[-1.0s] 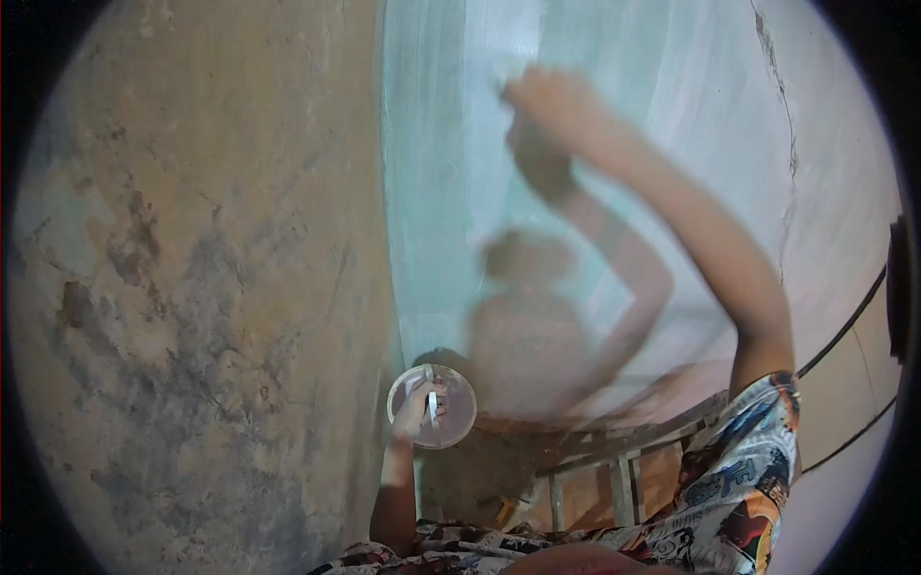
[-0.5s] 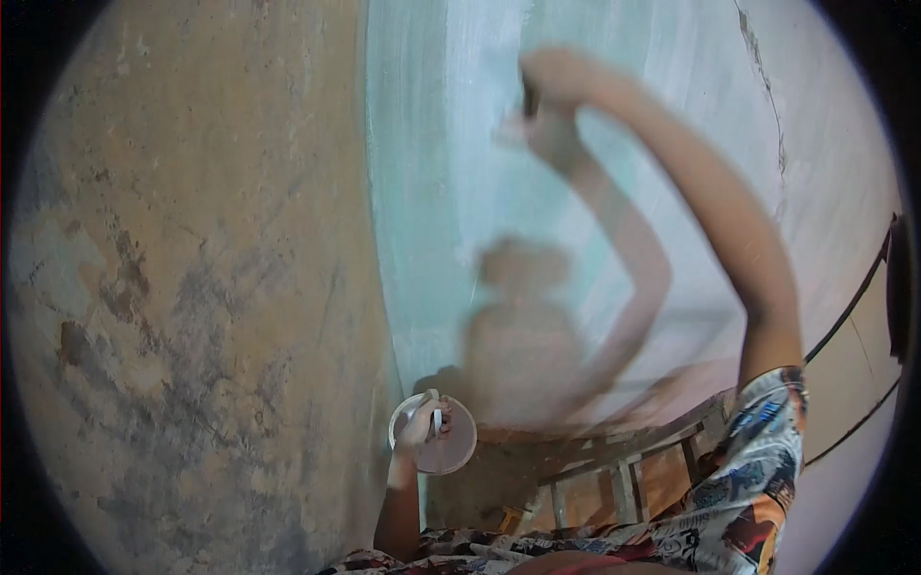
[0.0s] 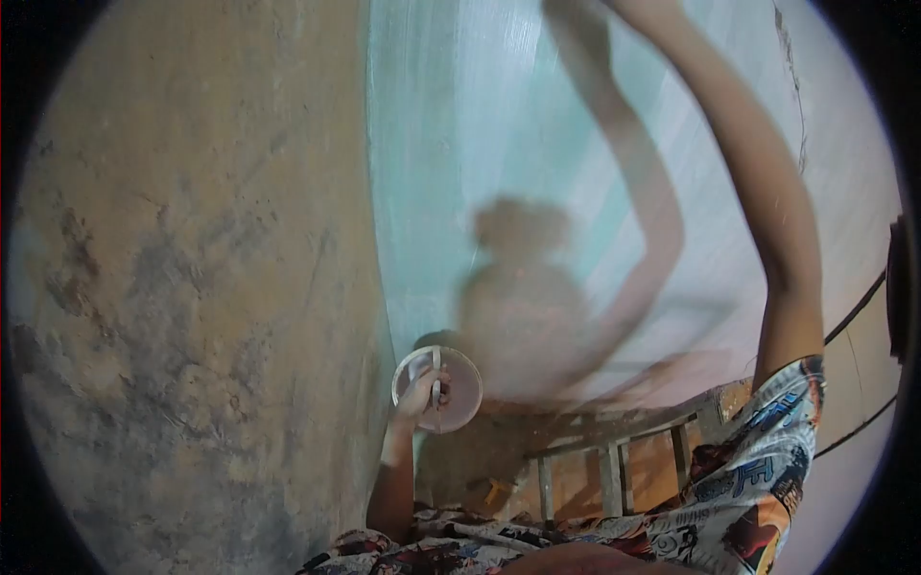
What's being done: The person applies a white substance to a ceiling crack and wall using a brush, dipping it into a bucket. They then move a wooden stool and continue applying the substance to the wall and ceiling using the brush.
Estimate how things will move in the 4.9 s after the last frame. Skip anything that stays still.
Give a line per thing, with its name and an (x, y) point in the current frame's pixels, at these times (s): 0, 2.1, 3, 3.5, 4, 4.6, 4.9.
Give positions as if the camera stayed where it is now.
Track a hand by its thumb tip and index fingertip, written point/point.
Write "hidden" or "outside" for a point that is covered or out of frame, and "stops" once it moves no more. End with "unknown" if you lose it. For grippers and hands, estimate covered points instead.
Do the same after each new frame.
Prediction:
white plastic paint bucket: hidden hidden (513, 465) (600, 480) (598, 500) (567, 480) (563, 480)
paintbrush with dark handle: hidden hidden (614, 416) (609, 458) (558, 468) (598, 480) (625, 477)

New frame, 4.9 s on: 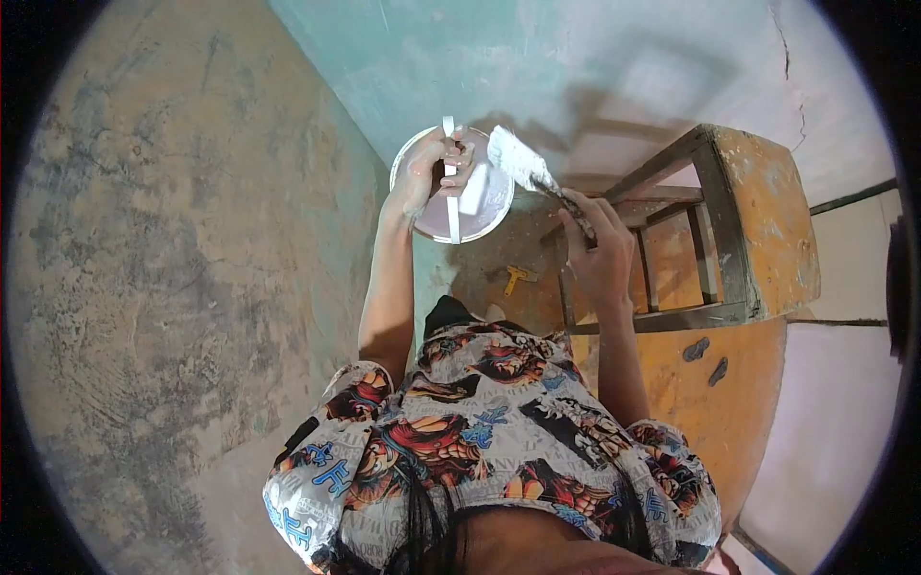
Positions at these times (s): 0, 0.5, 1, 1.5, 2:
white plastic paint bucket: (452, 184) (465, 179) (451, 190) (405, 175) (384, 154)
paintbrush with dark handle: (544, 181) (535, 196) (509, 231) (478, 211) (470, 168)
left hand: (456, 149)/(455, 145) (457, 152)/(463, 140) (453, 170)/(452, 157) (408, 160)/(410, 150) (385, 129)/(390, 126)
right hand: (571, 214)/(573, 193) (565, 234)/(563, 208) (540, 265)/(536, 238) (514, 250)/(510, 225) (489, 195)/(495, 174)

